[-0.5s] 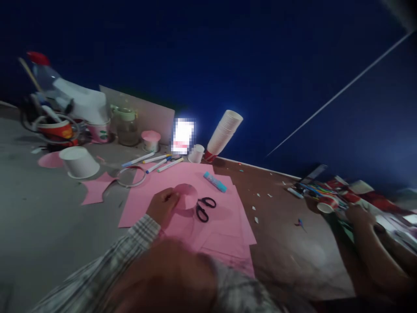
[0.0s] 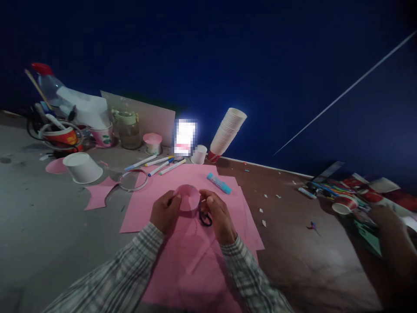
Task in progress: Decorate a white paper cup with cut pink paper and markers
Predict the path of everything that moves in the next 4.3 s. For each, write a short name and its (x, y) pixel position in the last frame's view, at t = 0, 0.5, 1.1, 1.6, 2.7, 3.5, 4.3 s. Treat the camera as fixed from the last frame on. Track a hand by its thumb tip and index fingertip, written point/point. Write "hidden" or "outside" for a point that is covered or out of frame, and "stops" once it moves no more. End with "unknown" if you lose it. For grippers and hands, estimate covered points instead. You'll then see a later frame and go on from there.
left hand: (180, 195)/(176, 207) (187, 201)/(190, 200) (186, 206)/(190, 208) (188, 206)/(192, 204) (190, 204)/(190, 206) (191, 205)/(191, 210) (192, 204)/(194, 207)
right hand: (201, 198)/(196, 193) (193, 205)/(189, 207) (189, 212)/(188, 219) (191, 207)/(189, 214) (197, 200)/(203, 210) stops

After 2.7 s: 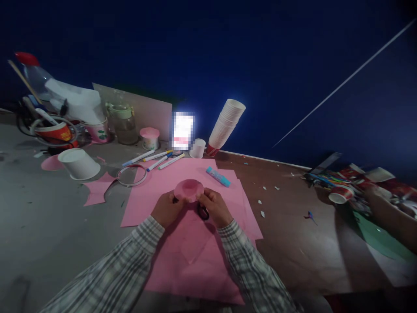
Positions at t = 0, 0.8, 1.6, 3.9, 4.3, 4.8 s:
right hand: (196, 193)/(202, 202) (196, 191)/(202, 204) (196, 191)/(202, 205) (199, 207)/(191, 211) (193, 201)/(197, 202) (196, 198)/(195, 203)

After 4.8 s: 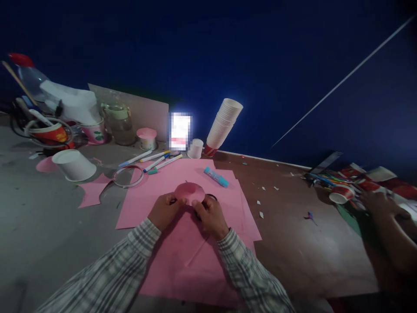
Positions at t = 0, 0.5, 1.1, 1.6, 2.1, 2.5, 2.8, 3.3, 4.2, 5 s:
pink paper circle: (189, 193) (192, 196) (193, 195) (181, 189) (174, 183) (174, 180) (192, 198) (186, 196) (187, 195) (188, 192)
left hand: (187, 198)/(187, 204) (189, 200)/(193, 198) (190, 201)/(192, 200) (186, 195)/(184, 200) (177, 188)/(170, 200) (175, 186)/(169, 200) (188, 199)/(187, 203) (181, 194)/(178, 202) stops

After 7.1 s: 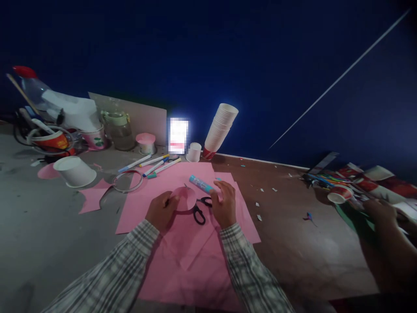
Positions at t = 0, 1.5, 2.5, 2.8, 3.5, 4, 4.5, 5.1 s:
pink paper circle: (184, 198) (188, 196) (220, 181) (208, 176) (196, 169) stops
small white paper cup: (194, 152) (194, 152) (194, 152) (194, 152) (190, 152) (184, 182) (179, 197) (179, 198)
left hand: (178, 196)/(171, 207) (181, 198)/(181, 198) (177, 197)/(177, 204) (177, 200)/(178, 205) (172, 199)/(179, 194) (176, 197)/(164, 178) (181, 203)/(175, 181) (182, 203)/(175, 184)
right hand: (212, 190)/(211, 186) (194, 204)/(196, 188) (224, 182)/(229, 176) (219, 175)/(222, 168) (186, 149)/(195, 142) (181, 176)/(182, 162) (204, 196)/(203, 190) (194, 182)/(191, 180)

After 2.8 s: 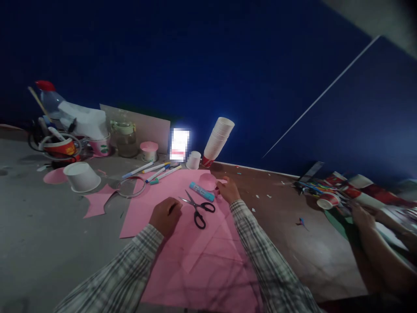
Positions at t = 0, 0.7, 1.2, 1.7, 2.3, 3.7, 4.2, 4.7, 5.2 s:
pink paper circle: (208, 182) (198, 175) stops
blue glue stick: (202, 191) (202, 191) (201, 191) (201, 191) (198, 189) hidden hidden (193, 185) (193, 185)
small white paper cup: (194, 160) (191, 160) (187, 186) (183, 201) (182, 201) (179, 203) (181, 201) stops
left hand: (180, 204)/(180, 209) (174, 204)/(181, 199) (180, 200)/(168, 182) (185, 206)/(178, 186) (184, 207)/(178, 189) (184, 211)/(184, 193) (182, 211)/(180, 192) (184, 207)/(180, 190) (183, 204)/(177, 188)
right hand: (218, 181)/(221, 175) (187, 157)/(195, 150) (184, 181)/(185, 168) (205, 200)/(204, 194) (196, 187)/(193, 185) (158, 160)/(160, 163) (162, 166)/(163, 170) unknown

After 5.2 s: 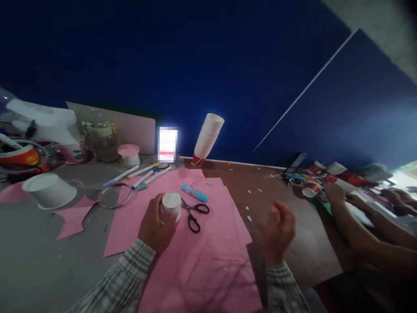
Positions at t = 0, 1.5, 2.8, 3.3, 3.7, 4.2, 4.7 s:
blue glue stick: (194, 193) (191, 191) (199, 185) (198, 186) (197, 189) (200, 194) (203, 198)
small white paper cup: (171, 206) (165, 205) (167, 206) (174, 213) stops
white marker with teal end: (157, 176) (157, 176) (157, 176) (157, 176) (157, 176) (150, 178) (176, 155)
left hand: (173, 211)/(166, 194) (167, 209)/(161, 190) (169, 214)/(165, 195) (173, 221)/(173, 200) (173, 223)/(174, 202) (170, 224)/(174, 203) (172, 220)/(171, 200)
right hand: (254, 206)/(252, 199) (198, 197)/(195, 189) (194, 200)/(191, 198) (194, 198)/(192, 196) (197, 193)/(193, 191) (160, 173)/(156, 175) (181, 168)/(177, 167)

